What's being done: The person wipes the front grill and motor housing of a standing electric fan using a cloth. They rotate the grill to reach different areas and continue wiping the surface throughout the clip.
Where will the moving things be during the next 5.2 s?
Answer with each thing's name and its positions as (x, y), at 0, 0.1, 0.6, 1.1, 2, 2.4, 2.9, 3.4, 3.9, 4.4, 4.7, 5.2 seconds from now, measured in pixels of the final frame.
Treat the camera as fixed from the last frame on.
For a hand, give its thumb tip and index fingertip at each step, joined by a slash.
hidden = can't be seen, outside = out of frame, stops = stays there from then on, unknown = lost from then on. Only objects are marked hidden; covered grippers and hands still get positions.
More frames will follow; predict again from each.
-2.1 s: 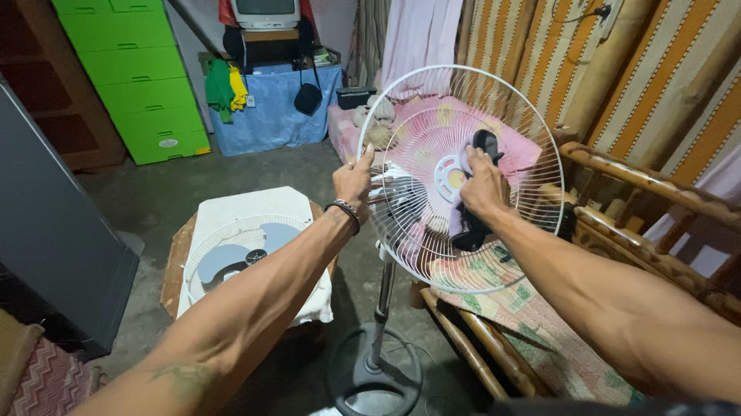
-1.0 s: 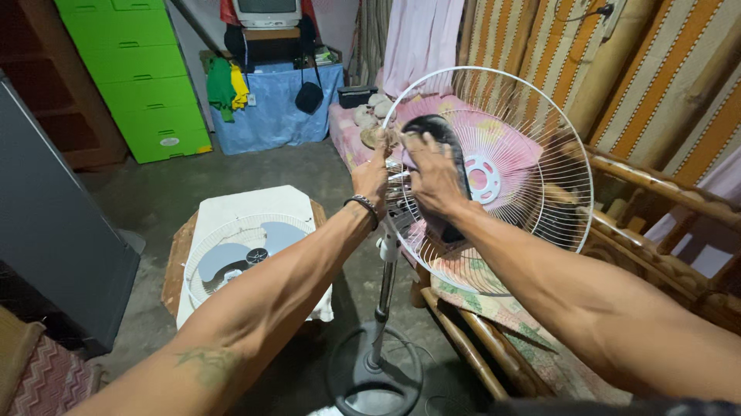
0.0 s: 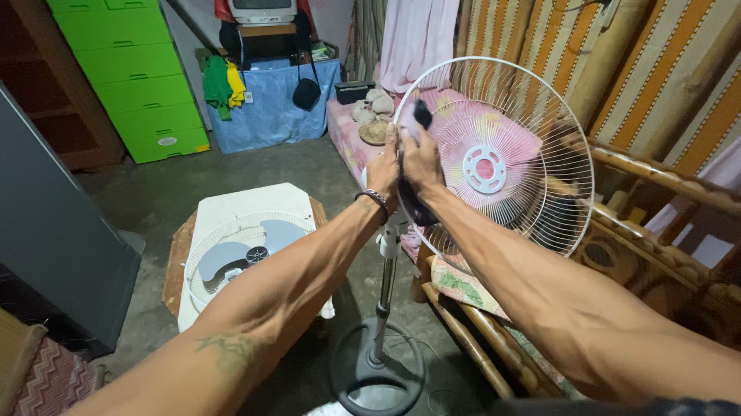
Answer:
white wire fan grill: (486, 169) (488, 165) (465, 123) (454, 128) (450, 131) (457, 131) (459, 148) (461, 152) (464, 148) (457, 148) (455, 146) (448, 133)
black and lilac cloth: (415, 159) (413, 156) (396, 143) (400, 169) (477, 131) (450, 150) (449, 168) (459, 169) (454, 158) (425, 162) (415, 167) (405, 165)
left hand: (391, 130)/(402, 167) (388, 127)/(408, 147) (361, 101)/(388, 120) (375, 131)/(381, 138) (374, 137)/(387, 135) (377, 133)/(391, 134) (369, 110)/(392, 130) (372, 133)/(389, 140) (365, 124)/(392, 136) (357, 122)/(391, 141) (351, 125)/(376, 141) (346, 116)/(373, 134)
right hand: (406, 132)/(404, 127) (404, 125)/(397, 122) (399, 129)/(386, 134) (405, 142)/(402, 160) (487, 97)/(506, 90) (434, 133)/(457, 113) (441, 146)/(463, 133) (441, 156)/(455, 137) (423, 161)/(432, 138) (393, 180)/(392, 160) (389, 164)/(393, 187) (388, 180)/(394, 159)

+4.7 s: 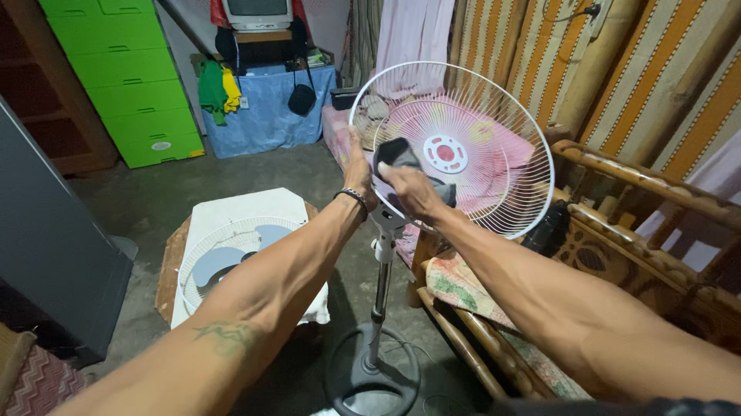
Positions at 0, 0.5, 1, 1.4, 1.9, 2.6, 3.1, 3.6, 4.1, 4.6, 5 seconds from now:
white wire fan grill: (448, 153) (441, 140) (431, 145) (439, 150) (448, 171) (463, 192) (459, 190) (450, 195) (436, 192) (443, 195) (450, 196)
black and lilac cloth: (409, 172) (399, 170) (392, 176) (405, 193) (452, 170) (447, 154) (448, 156) (435, 156) (480, 164) (472, 155) (452, 155)
left hand: (346, 132)/(371, 147) (341, 123)/(368, 140) (339, 116)/(352, 151) (336, 127)/(353, 136) (344, 118)/(353, 141) (363, 118)/(377, 139) (364, 116)/(372, 137) (361, 116)/(372, 136) (361, 118)/(364, 142) (358, 124)/(363, 143) (363, 123)/(364, 146)
right hand: (383, 169)/(388, 192) (382, 185)/(388, 164) (388, 190)/(389, 173) (407, 196)/(397, 174) (449, 154)/(443, 132) (440, 124)/(436, 111) (434, 131)/(422, 126) (428, 147)/(415, 133) (478, 145)/(469, 132) (458, 137)/(456, 132) (415, 140)/(412, 133)

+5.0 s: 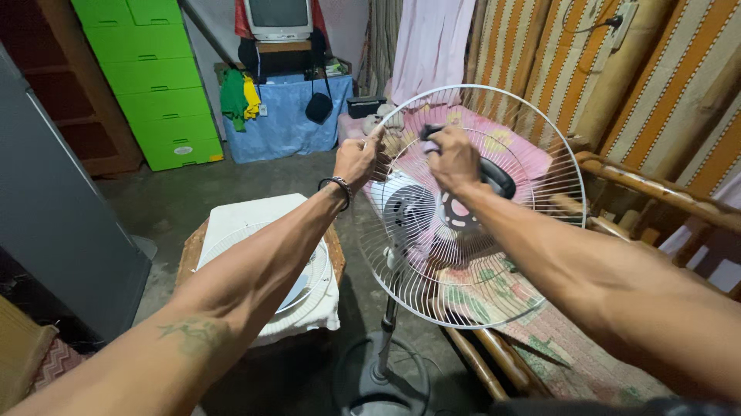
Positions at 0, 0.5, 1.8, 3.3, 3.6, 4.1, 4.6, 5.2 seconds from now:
white wire fan grill: (465, 206) (474, 203) (470, 198) (474, 192) (470, 194) (475, 194) stops
black and lilac cloth: (469, 164) (447, 171) (470, 158) (428, 197) (433, 192) (459, 175) (472, 175) (458, 176)
right hand: (431, 149)/(428, 142) (424, 168)/(408, 153) (448, 153)/(430, 148) (406, 158)/(409, 156) (400, 166)/(405, 156) (444, 139)/(440, 129) (473, 128)/(466, 117) (437, 153)/(425, 136)

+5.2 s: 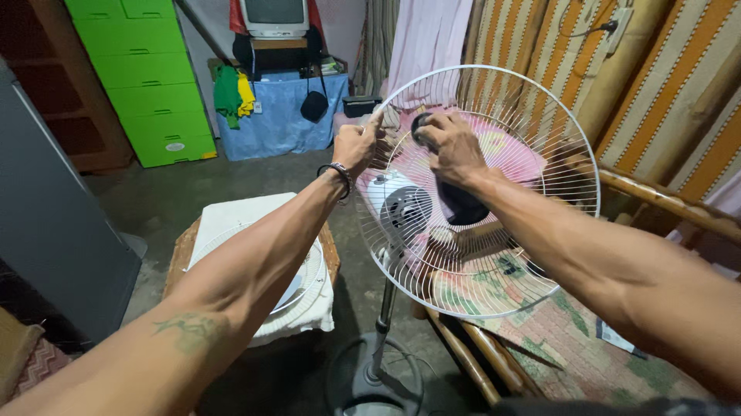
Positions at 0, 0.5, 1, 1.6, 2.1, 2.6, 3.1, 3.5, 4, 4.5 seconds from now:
black and lilac cloth: (453, 176) (466, 172) (494, 176) (494, 180) (475, 180) (475, 179) (487, 179) (470, 183) (439, 188) (442, 190)
right hand: (432, 152)/(420, 136) (452, 145)/(433, 133) (488, 140)/(470, 125) (493, 140)/(496, 140) (466, 142)/(462, 131) (472, 119)/(476, 115) (476, 120)/(485, 120) (463, 124)/(463, 126) (420, 132)/(422, 129) (411, 144)/(415, 141)

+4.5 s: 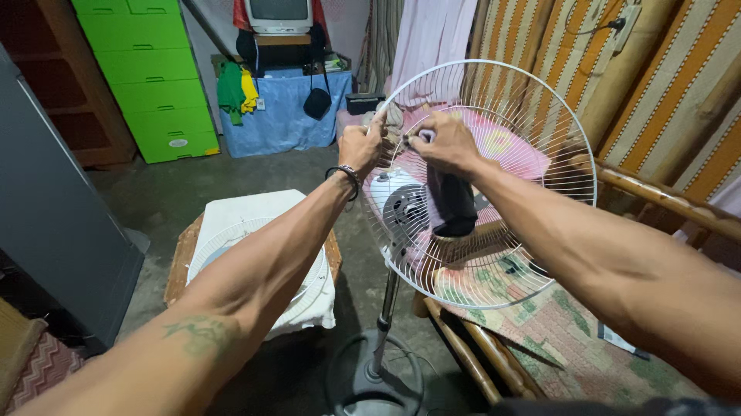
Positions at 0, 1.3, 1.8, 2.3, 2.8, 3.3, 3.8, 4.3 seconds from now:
black and lilac cloth: (446, 188) (490, 177) (474, 177) (497, 177) (464, 172) (466, 165) (484, 159) (486, 151)
left hand: (382, 115)/(376, 142) (384, 117)/(376, 148) (379, 119)/(371, 151) (383, 122)/(379, 148) (382, 121)/(378, 147) (377, 123)/(370, 153) (380, 123)/(370, 158) (381, 125)/(375, 154)
right hand: (415, 142)/(419, 139) (478, 120)/(478, 117) (443, 140)/(432, 130) (491, 137)/(475, 126) (447, 136)/(434, 125) (463, 164)/(439, 130) (487, 159)/(468, 135) (480, 152)/(457, 126)

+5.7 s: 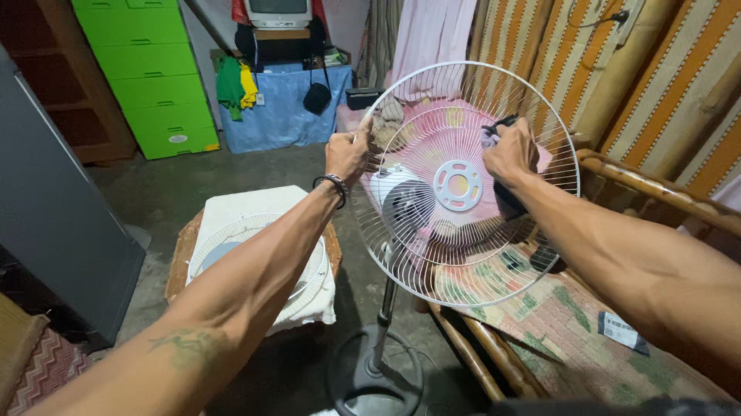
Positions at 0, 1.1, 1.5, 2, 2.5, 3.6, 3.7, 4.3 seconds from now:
white wire fan grill: (461, 185) (464, 183) (464, 187) (468, 186) (466, 183) (473, 174) (472, 172) (487, 179)
black and lilac cloth: (505, 169) (488, 151) (454, 149) (435, 149) (421, 170) (428, 142) (420, 149) (455, 116)
left hand: (369, 119)/(375, 147) (370, 121)/(366, 156) (375, 124)/(374, 151) (375, 125)/(371, 154) (375, 123)/(372, 156) (378, 118)/(373, 149) (376, 117)/(375, 147) (386, 119)/(384, 149)
right hand: (495, 149)/(499, 135) (477, 132)/(493, 127) (441, 129)/(446, 127) (424, 143)/(424, 123) (416, 153)/(414, 142) (400, 144)/(408, 135) (398, 144)/(403, 138) (484, 71)/(511, 69)

